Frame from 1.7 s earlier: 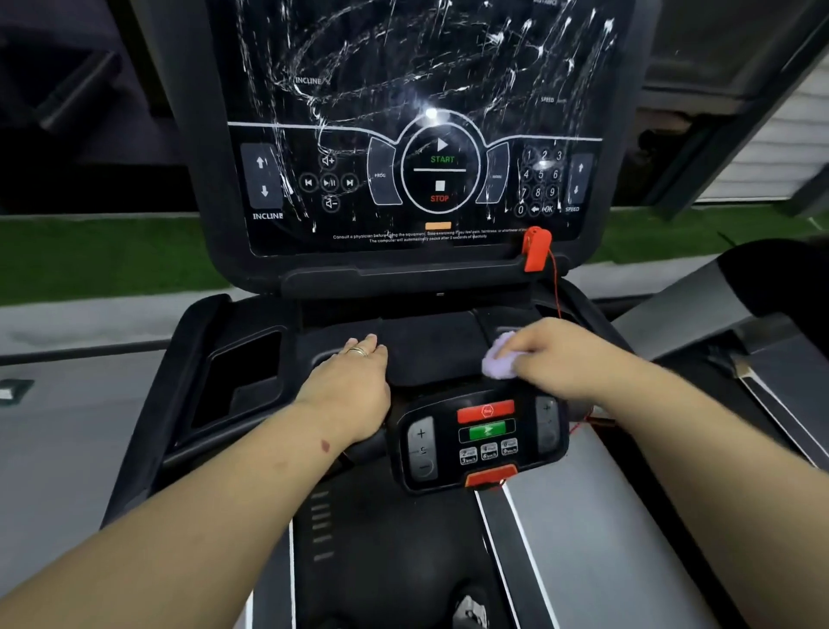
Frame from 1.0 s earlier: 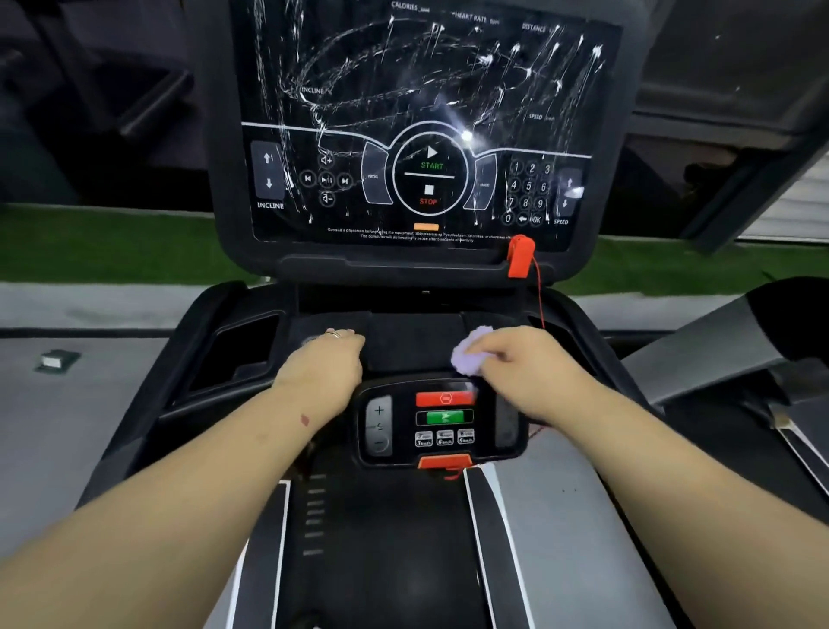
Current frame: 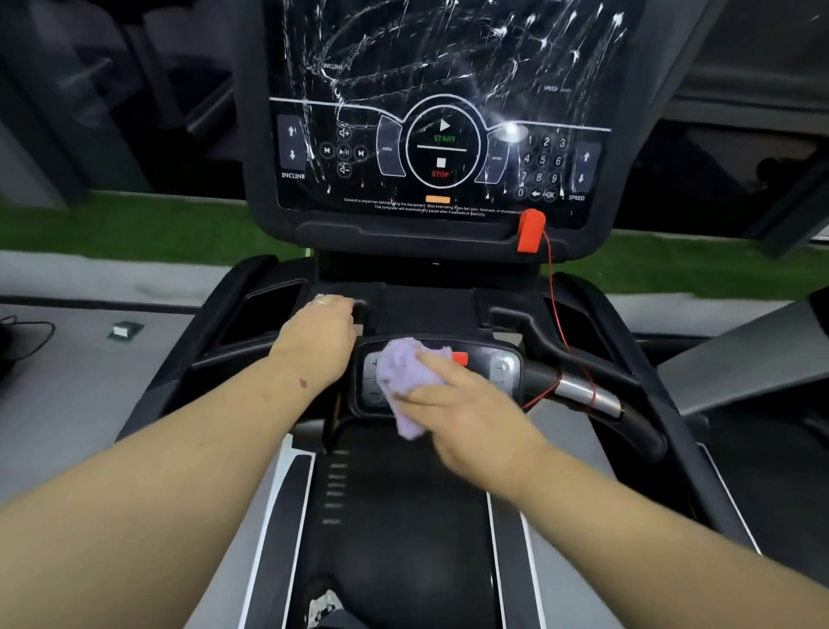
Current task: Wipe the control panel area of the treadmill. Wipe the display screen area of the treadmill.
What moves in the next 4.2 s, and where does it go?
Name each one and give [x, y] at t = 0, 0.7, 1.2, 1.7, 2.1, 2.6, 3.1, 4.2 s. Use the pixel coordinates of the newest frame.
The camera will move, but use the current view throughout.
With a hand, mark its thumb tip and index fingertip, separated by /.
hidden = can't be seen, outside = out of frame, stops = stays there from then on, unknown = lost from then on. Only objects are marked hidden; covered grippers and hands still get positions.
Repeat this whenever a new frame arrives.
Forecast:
purple cleaning cloth: [411, 377] [413, 315] [423, 189] [446, 34] outside outside outside outside
left hand: [335, 331]/[341, 317] [348, 304]/[355, 249] [354, 229]/[367, 163] [375, 74]/outside outside outside outside outside
right hand: [450, 412]/[410, 398] [438, 348]/[399, 322] [419, 213]/[406, 198] [443, 67]/[442, 7] outside outside outside outside

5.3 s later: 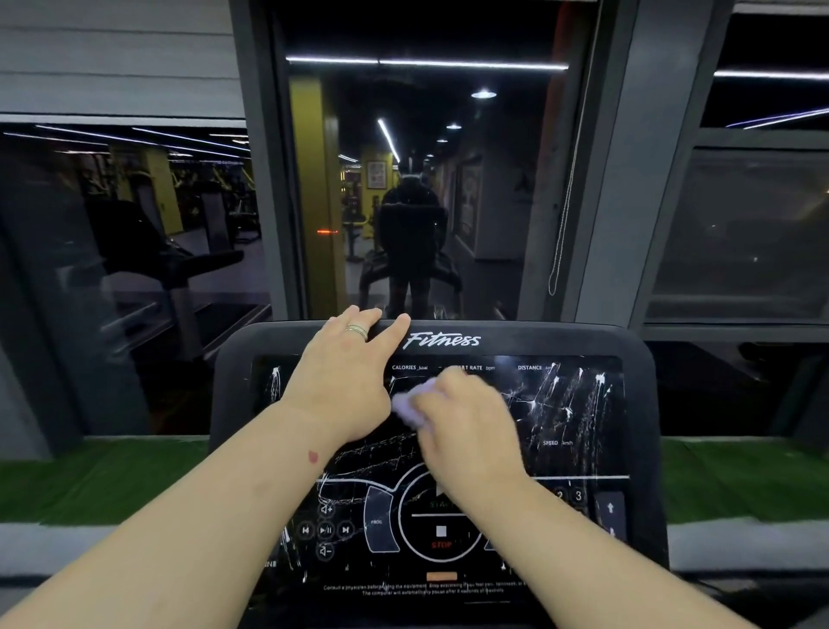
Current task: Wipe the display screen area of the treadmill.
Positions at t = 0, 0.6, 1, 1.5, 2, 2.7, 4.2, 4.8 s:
purple cleaning cloth: [413, 403] [410, 398] [398, 419] [376, 399] [412, 370] [438, 373] [524, 401] [517, 419]
left hand: [375, 374]/[403, 303] [369, 371]/[401, 303] [366, 370]/[399, 304] [303, 355]/[352, 297] [287, 360]/[329, 299] [298, 363]/[334, 302] [449, 364]/[480, 303] [449, 363]/[480, 301]
right hand: [435, 427]/[424, 425] [434, 414]/[414, 422] [418, 432]/[406, 436] [397, 423]/[378, 422] [430, 381]/[410, 377] [453, 386]/[444, 393] [557, 421]/[538, 422] [546, 439]/[540, 445]

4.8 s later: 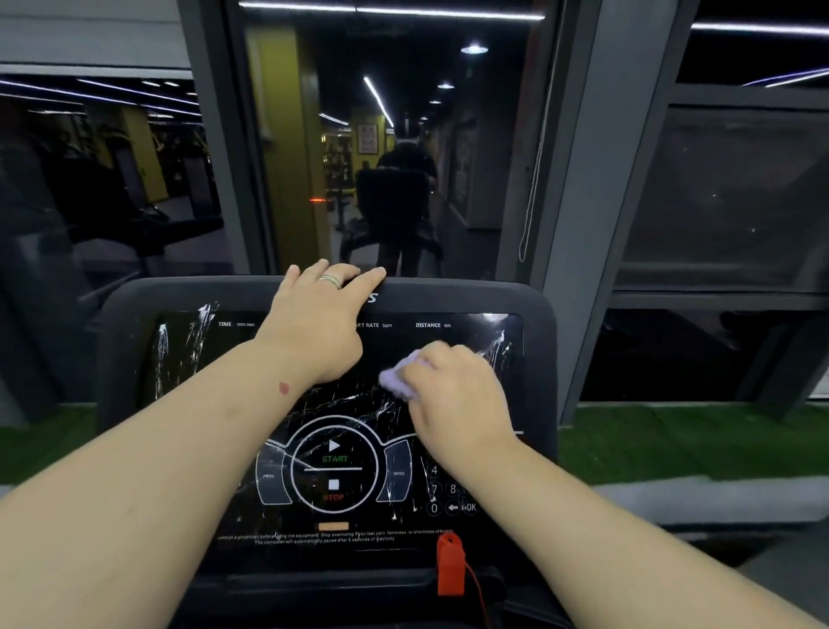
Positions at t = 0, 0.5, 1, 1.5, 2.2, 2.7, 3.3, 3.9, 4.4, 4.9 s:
purple cleaning cloth: [402, 376] [471, 326] [419, 369] [498, 323] [504, 333] [494, 383] [414, 319] [276, 340] [231, 350] [221, 342]
left hand: [341, 321]/[377, 257] [344, 320]/[376, 255] [349, 322]/[381, 256] [392, 322]/[429, 259] [423, 327]/[447, 262] [423, 326]/[446, 261] [380, 329]/[388, 263] [277, 375]/[282, 325] [198, 390]/[228, 353] [182, 359]/[205, 347]
right hand: [432, 395]/[419, 401] [490, 341]/[472, 341] [445, 399]/[427, 394] [522, 341]/[505, 341] [531, 353]/[514, 347] [518, 402]/[498, 398] [425, 328]/[414, 336] [307, 369]/[276, 304] [255, 271]/[279, 295] [265, 270]/[286, 296]

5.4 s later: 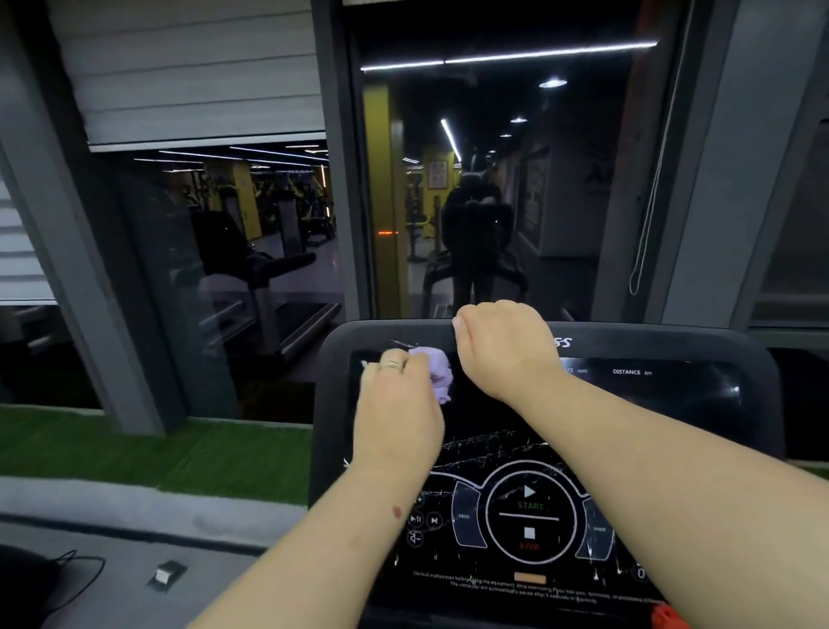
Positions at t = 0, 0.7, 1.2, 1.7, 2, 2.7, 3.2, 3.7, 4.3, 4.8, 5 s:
purple cleaning cloth: [433, 372] [434, 374] [408, 359] [412, 363] [424, 371] [407, 345] [421, 411] [383, 380] [383, 404] [393, 416] [393, 414]
left hand: [411, 399]/[419, 384] [404, 402]/[413, 368] [392, 377]/[408, 354] [387, 377]/[403, 361] [400, 380]/[417, 360] [380, 356]/[397, 341] [396, 424]/[411, 415] [352, 395]/[371, 383] [350, 420]/[374, 413] [364, 439]/[385, 429] [360, 428]/[381, 416]

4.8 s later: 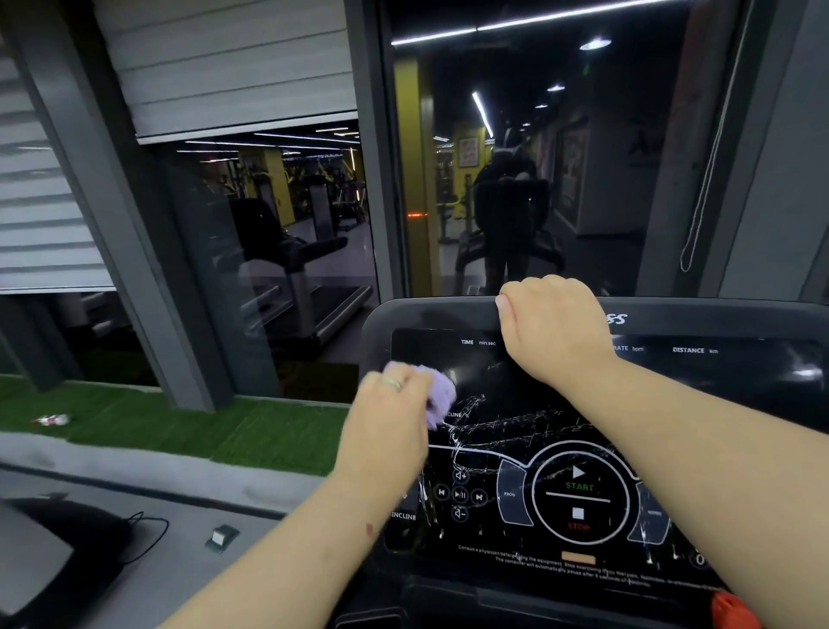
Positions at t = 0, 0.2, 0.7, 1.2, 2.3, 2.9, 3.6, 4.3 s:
purple cleaning cloth: [437, 394] [436, 392] [479, 419] [485, 416] [505, 377] [541, 396] [458, 376] [441, 405]
left hand: [408, 416]/[428, 407] [404, 405]/[424, 394] [450, 437]/[463, 417] [449, 427]/[463, 413] [469, 391]/[488, 376] [509, 413]/[524, 394] [426, 386]/[441, 372] [405, 417]/[425, 401]
right hand: [506, 293]/[522, 314] [507, 294]/[523, 315] [507, 294]/[521, 314] [507, 294]/[521, 313] [571, 295]/[561, 304] [568, 294]/[568, 316] [549, 301]/[558, 321] [553, 299]/[559, 322]

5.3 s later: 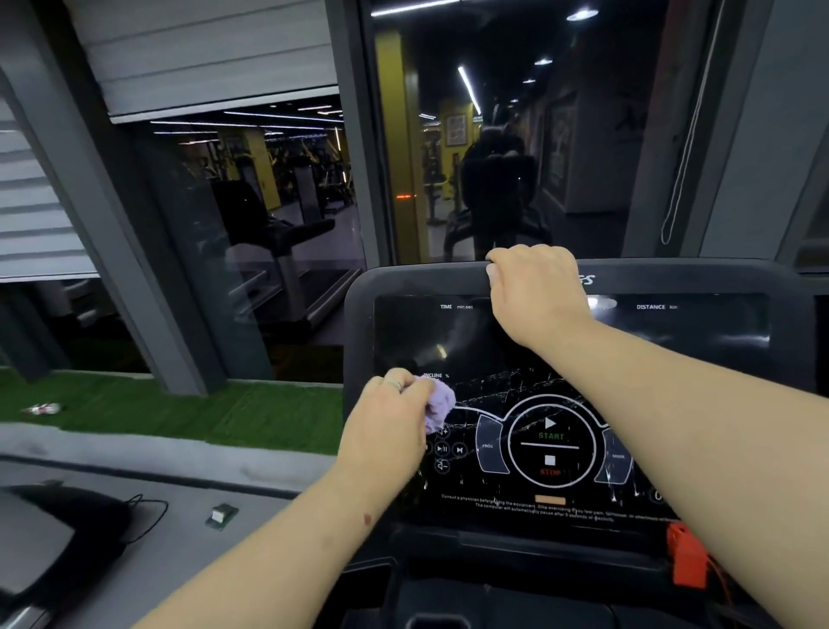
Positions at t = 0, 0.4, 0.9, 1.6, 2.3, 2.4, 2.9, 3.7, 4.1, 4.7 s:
purple cleaning cloth: [437, 403] [443, 407] [446, 387] [465, 392] [482, 393] [515, 430] [498, 384] [528, 387] [555, 405] [545, 376]
left hand: [409, 413]/[430, 405] [410, 413]/[436, 402] [420, 400]/[435, 382] [445, 399]/[460, 393] [456, 409]/[469, 384] [490, 443]/[506, 427] [470, 392]/[487, 379] [498, 402]/[513, 383] [529, 420]/[550, 415] [514, 383]/[533, 370]
right hand: [498, 261]/[503, 277] [498, 260]/[503, 276] [500, 261]/[504, 276] [500, 261]/[506, 279] [500, 262]/[502, 273] [500, 260]/[499, 270] [523, 268]/[515, 274] [563, 269]/[552, 264] [564, 272]/[555, 266] [591, 274]/[582, 269]

